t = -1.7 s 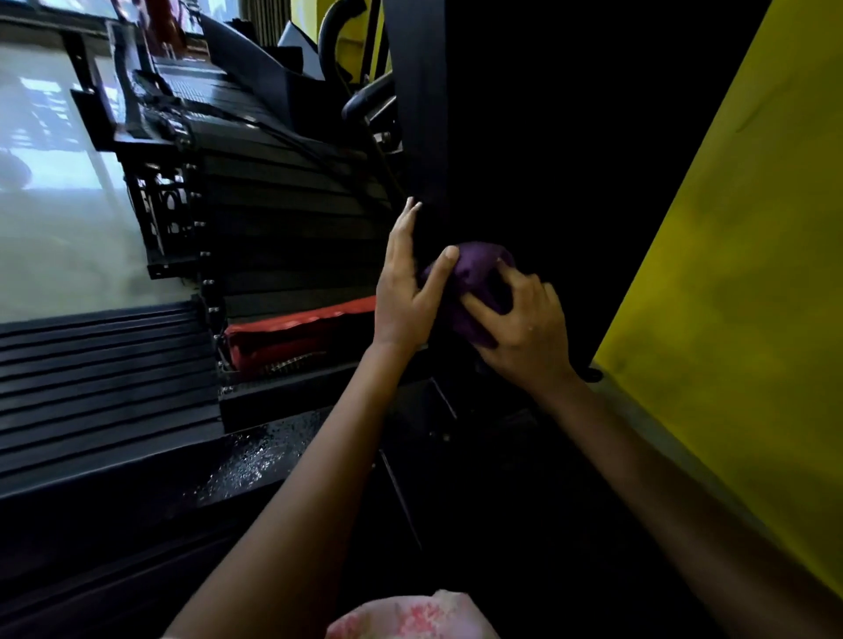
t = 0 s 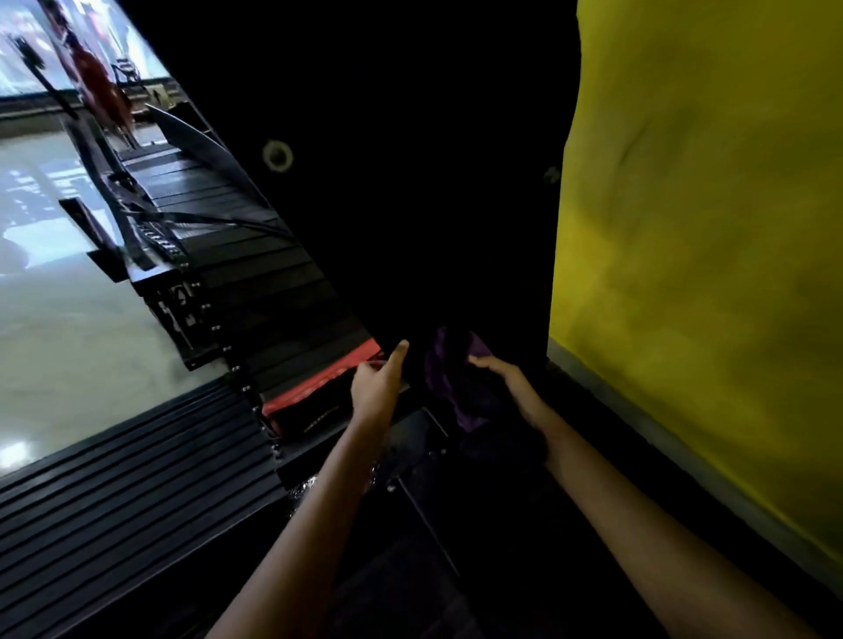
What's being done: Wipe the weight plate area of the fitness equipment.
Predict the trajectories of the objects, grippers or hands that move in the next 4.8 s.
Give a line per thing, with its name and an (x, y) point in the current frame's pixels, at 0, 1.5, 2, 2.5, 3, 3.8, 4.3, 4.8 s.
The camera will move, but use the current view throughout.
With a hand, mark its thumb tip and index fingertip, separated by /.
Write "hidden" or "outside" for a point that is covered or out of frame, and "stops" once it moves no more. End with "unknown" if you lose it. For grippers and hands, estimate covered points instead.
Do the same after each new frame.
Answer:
purple cleaning cloth: (461, 379) hidden outside outside hidden hidden hidden hidden

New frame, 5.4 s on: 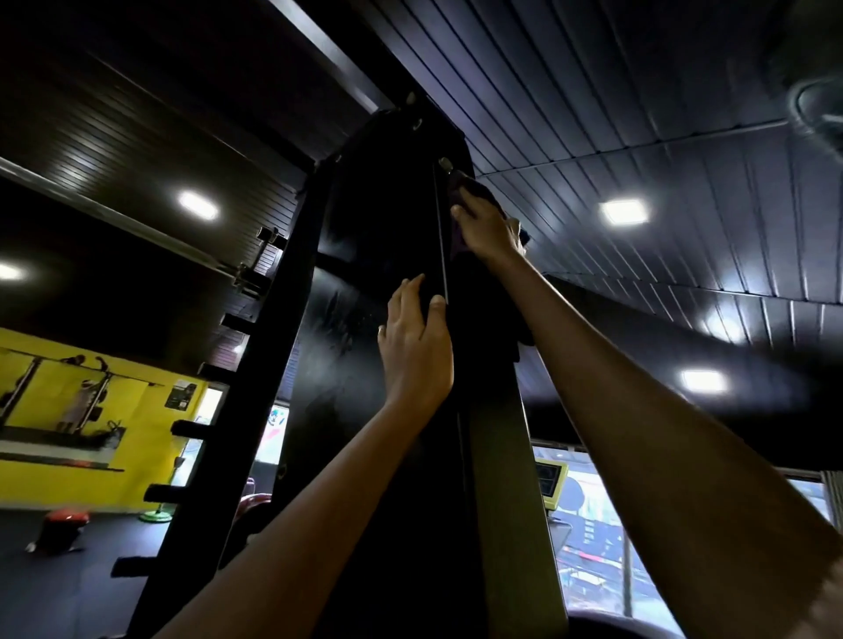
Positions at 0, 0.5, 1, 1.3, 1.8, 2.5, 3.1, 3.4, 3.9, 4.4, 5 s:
purple cleaning cloth: (474, 217) (472, 215) (471, 253) (479, 311) (486, 327) (431, 251) (415, 231) (430, 298) (503, 339) (515, 427) outside
left hand: (435, 294)/(424, 269) (446, 288)/(428, 275) (441, 299)/(420, 285) (453, 367)/(429, 341) (491, 464)/(427, 388) (487, 484)/(374, 408) (485, 484)/(368, 406) (491, 478)/(372, 402) (463, 462)/(393, 416) (439, 463)/(396, 423) (493, 496)/(420, 429)
right hand: (449, 207)/(451, 187) (451, 199)/(451, 190) (457, 256)/(462, 230) (465, 311)/(467, 273) (465, 310)/(470, 277) (367, 299)/(363, 291) (393, 290)/(386, 272) (393, 357)/(359, 337) (461, 346)/(490, 303) (476, 430)/(499, 374) outside

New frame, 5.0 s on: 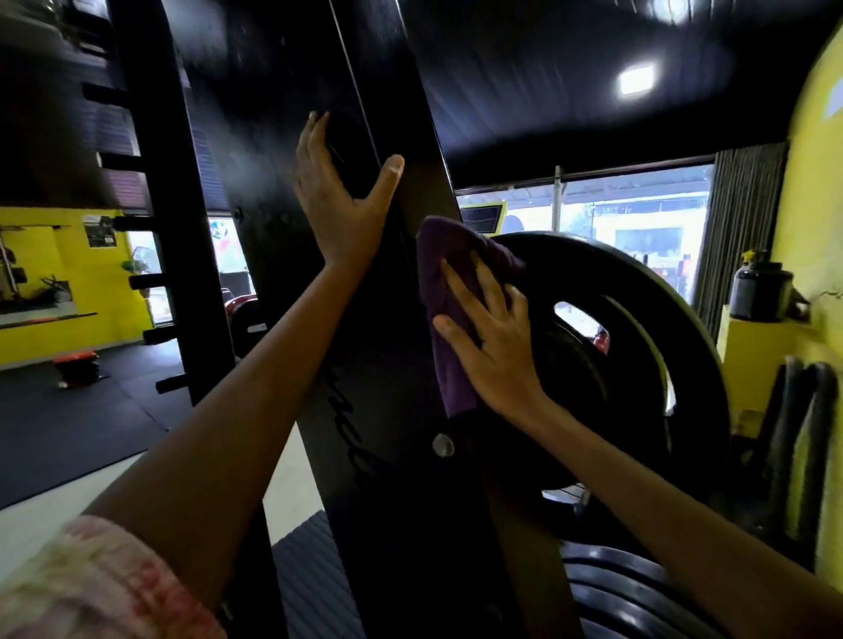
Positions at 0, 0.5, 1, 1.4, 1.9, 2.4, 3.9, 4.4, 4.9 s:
purple cleaning cloth: (461, 290) (472, 285) (500, 396) (527, 460) (542, 509) (567, 548) (582, 637) (574, 635) outside
left hand: (397, 155)/(332, 126) (394, 158)/(328, 137) (487, 267)/(462, 219) (493, 323)/(469, 268) (497, 358)/(474, 311) (516, 422)/(507, 409) (520, 459)/(518, 442) (529, 471)/(530, 454) (570, 583)/(545, 518)
right hand: (437, 309)/(460, 248) (445, 300)/(456, 256) (478, 425)/(475, 384) (504, 479)/(501, 435) (518, 516)/(518, 473) (545, 548)/(543, 513) outside/(571, 596) outside/(573, 609) outside/(575, 624)

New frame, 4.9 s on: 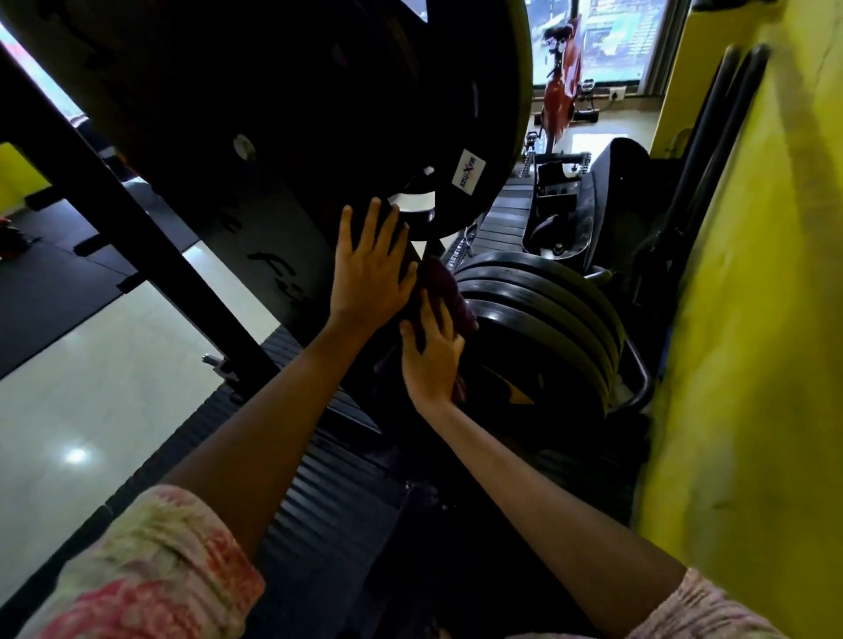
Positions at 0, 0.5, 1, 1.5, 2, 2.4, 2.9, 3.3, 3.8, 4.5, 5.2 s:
purple cleaning cloth: (437, 306) (459, 339) (478, 378) (483, 400) (490, 400) (507, 438) (521, 458) (519, 452) (527, 460) (543, 483) (553, 502)
left hand: (414, 259)/(396, 218) (412, 264)/(399, 218) (421, 285)/(410, 237) (444, 344)/(449, 296) (445, 403)/(471, 338) (452, 410)/(482, 358) (469, 429)/(492, 371) (489, 449)/(513, 398) (496, 463)/(519, 423) (500, 484)/(527, 446) (512, 492)/(539, 459)
right hand: (406, 321)/(425, 290) (438, 354)/(445, 323) (463, 378)/(479, 367) (470, 400)/(486, 392) (470, 403)/(489, 397) (495, 427)/(502, 429) (509, 453)/(518, 455) (505, 455)/(513, 446) (509, 458)/(514, 450) (535, 487)/(536, 478) (538, 499)/(548, 499)

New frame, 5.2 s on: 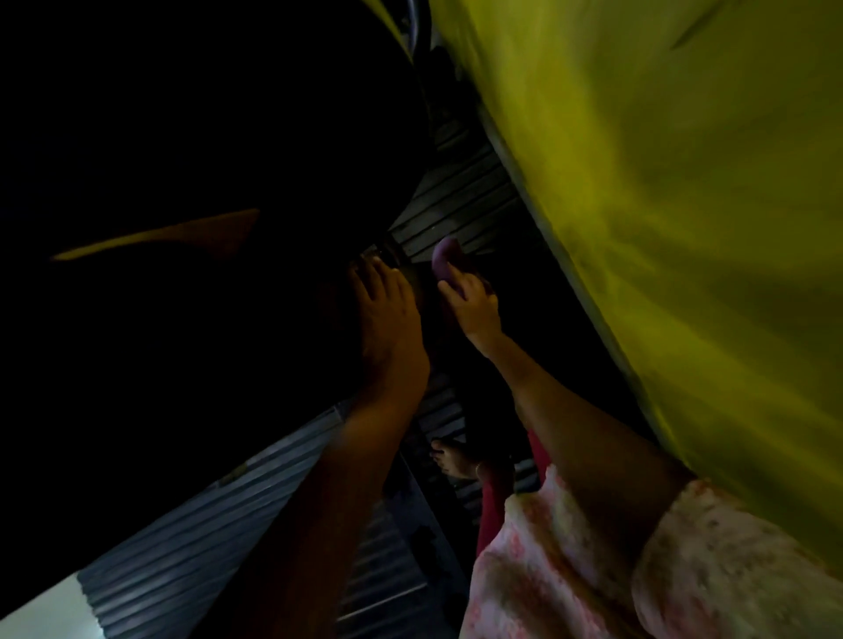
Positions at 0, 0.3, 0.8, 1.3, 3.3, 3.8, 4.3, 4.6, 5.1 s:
purple cleaning cloth: (452, 266) (446, 269) (452, 273) (457, 255) (489, 262) (499, 256) (485, 266) (465, 271) (455, 264)
right hand: (437, 284)/(444, 266) (435, 298)/(437, 279) (447, 288)/(449, 272) (451, 265)/(448, 251) (486, 275)/(484, 261) (494, 270)/(493, 255) (476, 271)/(474, 254) (463, 294)/(459, 270) (449, 294)/(442, 269)

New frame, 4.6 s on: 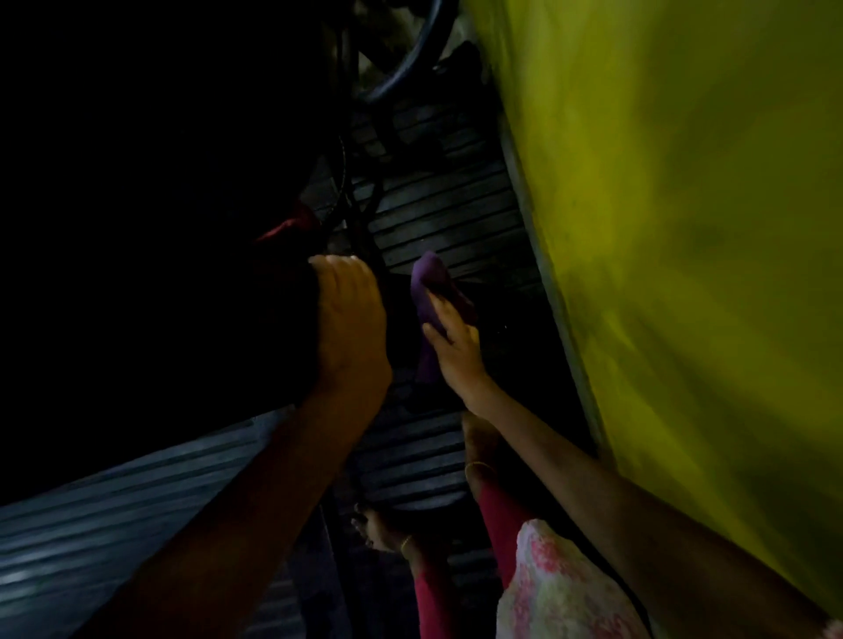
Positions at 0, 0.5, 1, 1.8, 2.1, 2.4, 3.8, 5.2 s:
purple cleaning cloth: (432, 296) (417, 285) (402, 299) (314, 322) (151, 405) outside hidden hidden
left hand: (370, 348)/(348, 259) (370, 328)/(343, 270) (297, 418)/(290, 295) outside unknown
right hand: (423, 325)/(426, 294) (401, 321)/(401, 288) (384, 320)/(383, 286) (304, 355)/(301, 304) (146, 434)/(142, 346) outside unknown

